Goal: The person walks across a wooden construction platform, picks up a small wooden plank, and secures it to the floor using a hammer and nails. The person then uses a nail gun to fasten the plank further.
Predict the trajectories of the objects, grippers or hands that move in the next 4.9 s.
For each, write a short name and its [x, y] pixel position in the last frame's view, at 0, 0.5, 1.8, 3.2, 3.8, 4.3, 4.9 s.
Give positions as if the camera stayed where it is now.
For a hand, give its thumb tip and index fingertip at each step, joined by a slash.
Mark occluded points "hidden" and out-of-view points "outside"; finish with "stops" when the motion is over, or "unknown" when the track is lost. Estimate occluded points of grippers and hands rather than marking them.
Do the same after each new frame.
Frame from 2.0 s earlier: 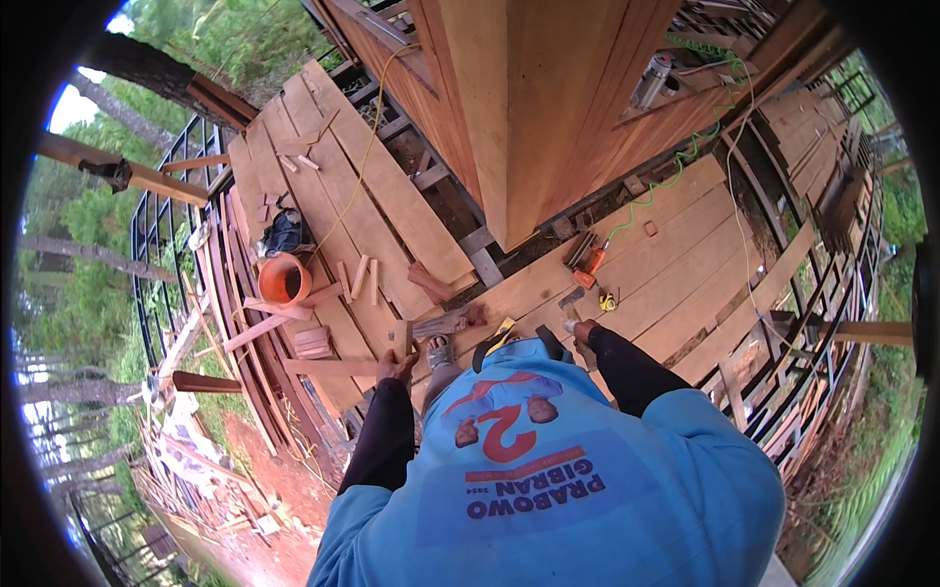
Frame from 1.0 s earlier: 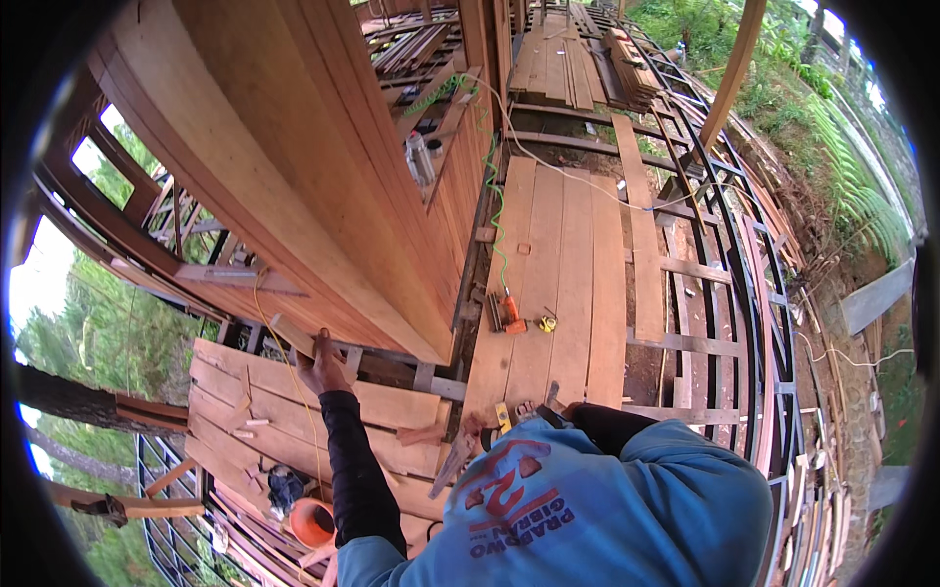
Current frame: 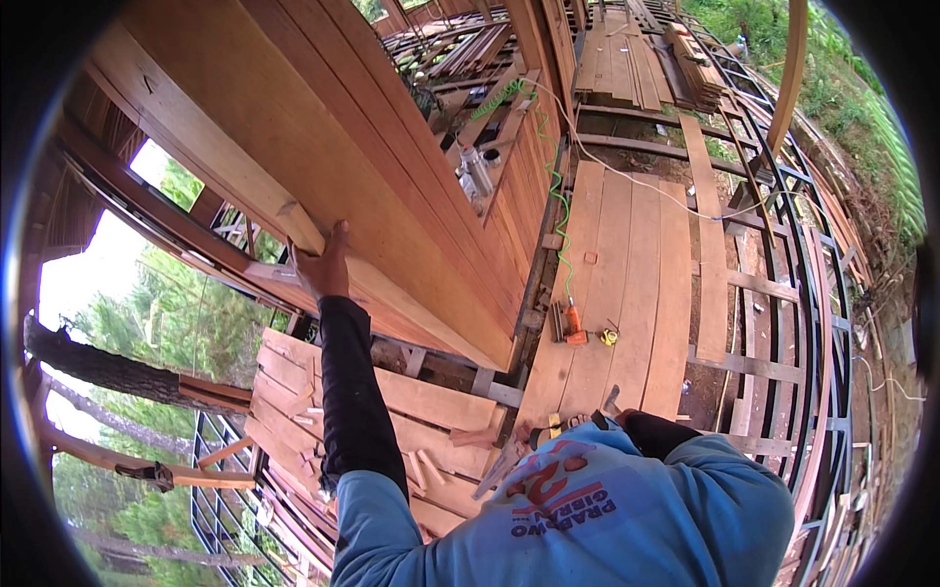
small wooden block: [303, 229] [301, 228] [430, 558] [350, 498] [461, 426] [540, 376] [577, 373]
hatchet with wooden handle: [614, 408] [618, 415] [574, 405] [541, 497] [571, 440] [651, 426] [664, 444]
orange bucket of nails: [350, 508] [350, 508] [350, 508] [358, 485] [481, 416] [543, 376] [563, 384]
left hand: [344, 223]/[308, 224] [343, 223]/[310, 223] [451, 542]/[455, 551] [363, 498]/[364, 503] [480, 435]/[479, 439] [558, 392]/[552, 397] [586, 390]/[577, 393]
right hand: [601, 420]/[612, 423] [604, 425]/[616, 430] [574, 412]/[589, 410] [537, 506]/[551, 508] [570, 443]/[575, 451] [644, 430]/[648, 440] [654, 458]/[666, 461]

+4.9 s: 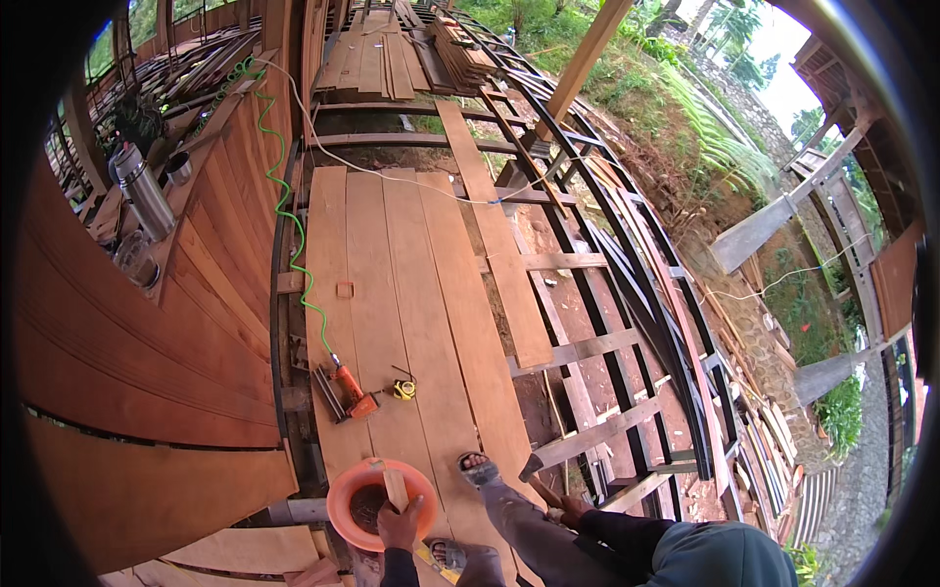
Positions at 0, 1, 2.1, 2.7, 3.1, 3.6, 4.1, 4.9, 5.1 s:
small wooden block: [397, 490] [416, 317] [378, 412] [352, 468] [343, 486] stops
hatchet with wooden handle: [548, 495] [445, 433] [455, 421] stops
orange bucket of nails: [382, 505] [454, 333] stops
metal nail: hidden hidden hidden hidden hidden [395, 403] [345, 501] [351, 501] [341, 507]
left hand: [418, 498]/[407, 503] [429, 327]/[413, 330] [388, 421]/[374, 412] [360, 477]/[345, 470] [351, 496]/[337, 488] [394, 429]/[385, 419] [348, 494]/[347, 491] [354, 497]/[351, 498] [345, 500]/[343, 500]
right hand: [547, 514]/[559, 506] [469, 447]/[461, 436] [442, 344]/[442, 343] [443, 346]/[452, 341] [464, 322]/[457, 333] [413, 377]/[408, 407] [420, 427]/[417, 436] [460, 423]/[457, 408] [459, 424]/[456, 406]

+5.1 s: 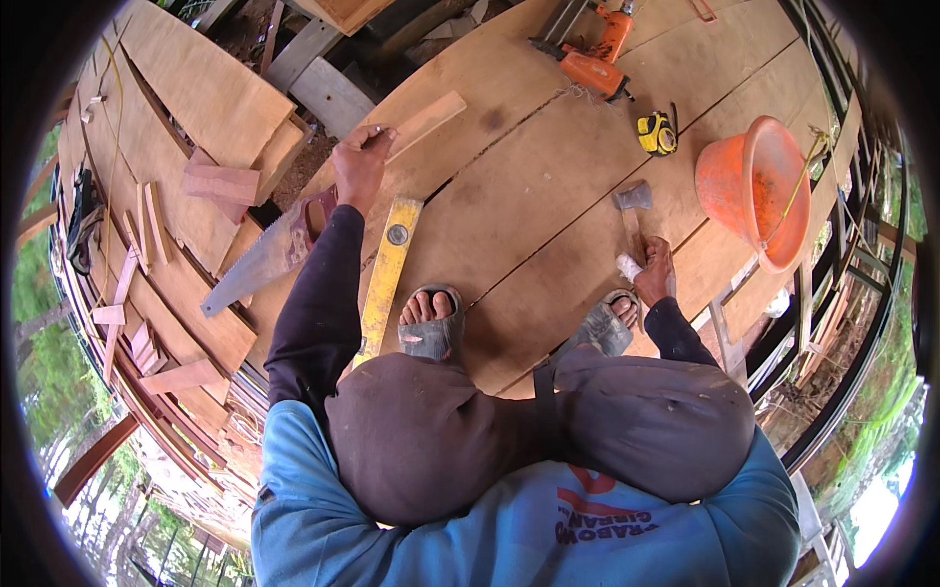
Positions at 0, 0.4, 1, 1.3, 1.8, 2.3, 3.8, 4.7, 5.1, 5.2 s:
small wooden block: [423, 123] [434, 117] [372, 123] [367, 125] [367, 125] [374, 118] [358, 109] [363, 93] stops
hatchet with wooden handle: [636, 239] [636, 246] [605, 208] [532, 159] [415, 150] [406, 153] [414, 129] [378, 122] [382, 106] [384, 116]
left hand: [394, 135]/[391, 132] [423, 145]/[419, 139] [361, 137]/[356, 134] [356, 130]/[352, 128] [367, 130]/[364, 128] [371, 133]/[367, 128] [359, 140]/[341, 123] [355, 124]/[343, 117] stops
right hand: [622, 255]/[646, 238] [617, 258]/[629, 258] [601, 247]/[618, 219] [552, 208]/[568, 186] [445, 202]/[456, 183] [427, 198]/[444, 171] [432, 180]/[453, 158] [405, 162]/[423, 140] [406, 158]/[423, 137] [415, 161]/[433, 145]

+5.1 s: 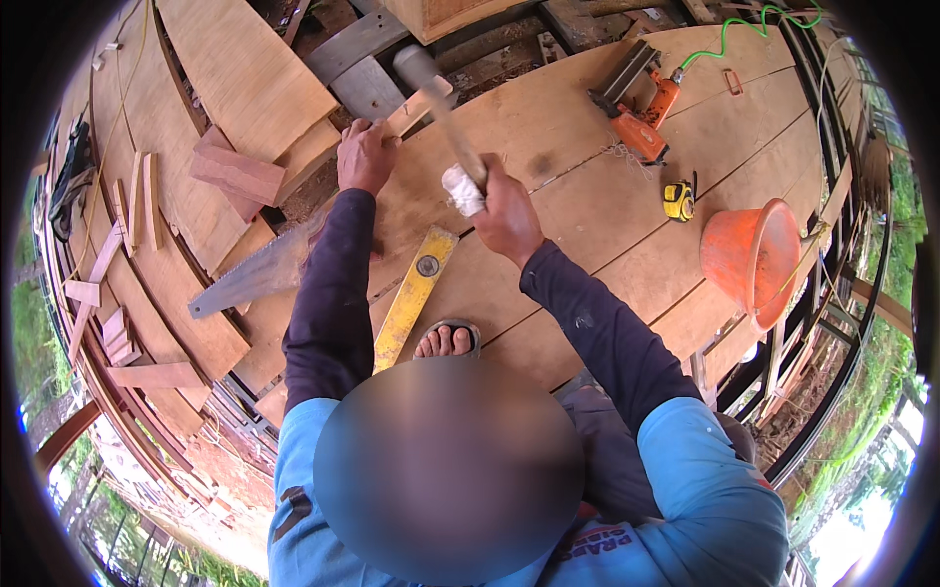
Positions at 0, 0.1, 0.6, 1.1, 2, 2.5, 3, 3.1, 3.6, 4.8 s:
small wooden block: [416, 107] [414, 105] [418, 115] [416, 115] [399, 125] [391, 129] [401, 125] stops
hatchet with wooden handle: [454, 132] [445, 141] [477, 132] [466, 136] [427, 161] [436, 139] [466, 112] [454, 147] [437, 157] [513, 174]
left hand: [395, 140]/[384, 126] [395, 140]/[385, 127] [391, 137]/[387, 115] [403, 137]/[392, 118] [376, 157]/[367, 142] [376, 156]/[370, 150] [377, 154]/[369, 146] [377, 153]/[372, 145] [377, 153]/[372, 149] [376, 157]/[368, 130]
right hand: [461, 191]/[478, 171] [462, 194]/[481, 180] [471, 185]/[484, 176] [461, 188]/[478, 178] [443, 204]/[458, 183] [435, 197]/[452, 172] [436, 188]/[463, 158] [453, 197]/[474, 176] [449, 196]/[471, 176] [508, 211]/[509, 222]

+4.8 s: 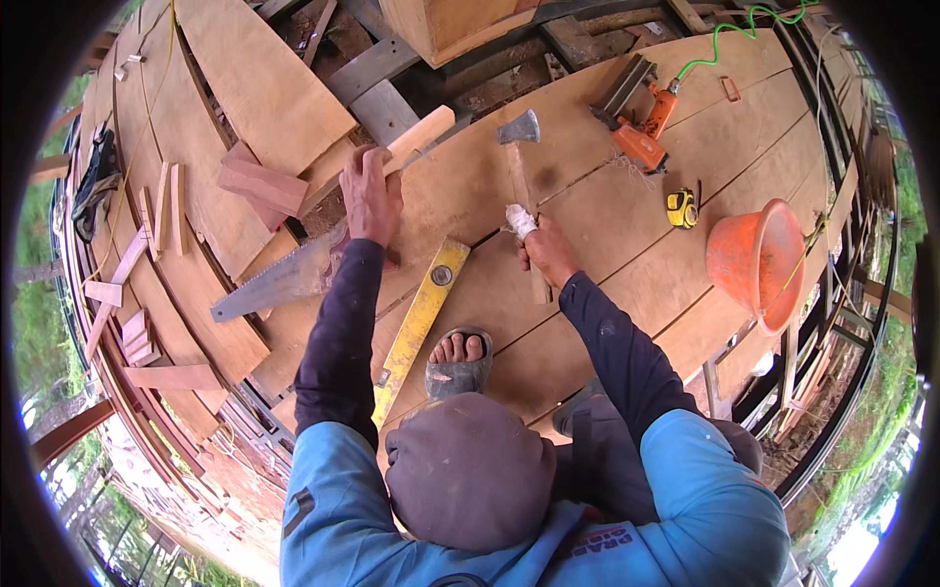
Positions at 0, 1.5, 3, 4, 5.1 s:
small wooden block: [416, 139] [423, 132] [423, 141] [481, 54] [457, 52]
hatchet with wooden handle: [521, 188] [462, 170] [531, 193] [523, 188] [512, 132]
left hand: [393, 173]/[385, 147] [401, 160]/[392, 142] [400, 168]/[394, 145] [455, 81]/[439, 66] [441, 72]/[405, 68]
right hand: [518, 223]/[519, 234] [473, 212]/[491, 203] [517, 215]/[520, 233] [507, 210]/[512, 230] [488, 147]/[489, 173]

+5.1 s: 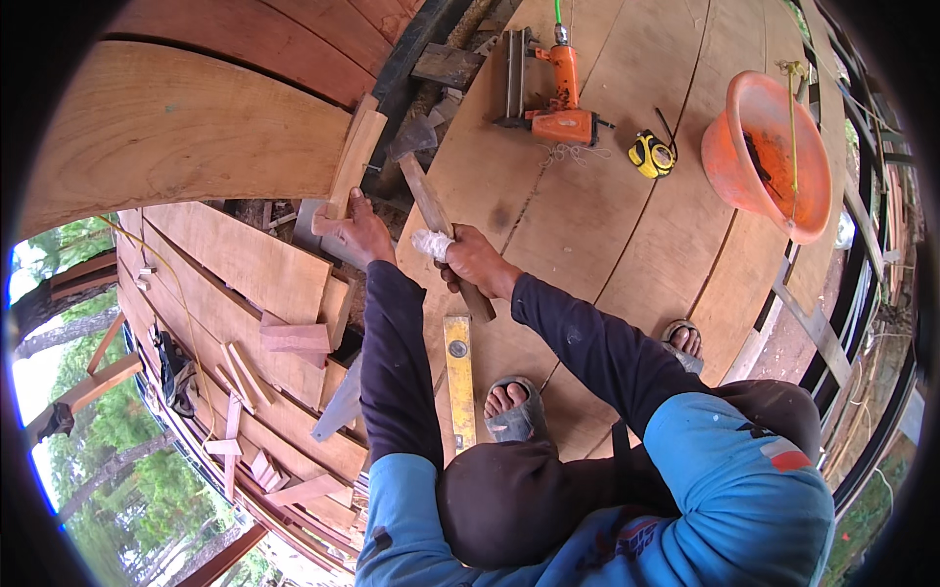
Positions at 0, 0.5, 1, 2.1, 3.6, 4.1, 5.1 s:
small wooden block: [354, 163] [356, 159] [364, 149] [365, 146] [376, 144] [374, 154] [369, 146]
hatchet with wooden handle: [430, 208] [422, 204] [448, 209] [414, 232] [468, 158] [455, 179] [522, 177]
left hand: [354, 189]/[327, 205] [337, 191]/[333, 196] [338, 187]/[344, 182] [337, 184]/[350, 175] [349, 187]/[366, 178] [344, 196]/[359, 189] [342, 193]/[352, 182]
right hand: [415, 239]/[437, 254] [406, 231]/[427, 244] [436, 233]/[443, 255] [410, 223]/[387, 249] [522, 136]/[507, 111] [498, 148]/[484, 128] [554, 128]/[526, 113]

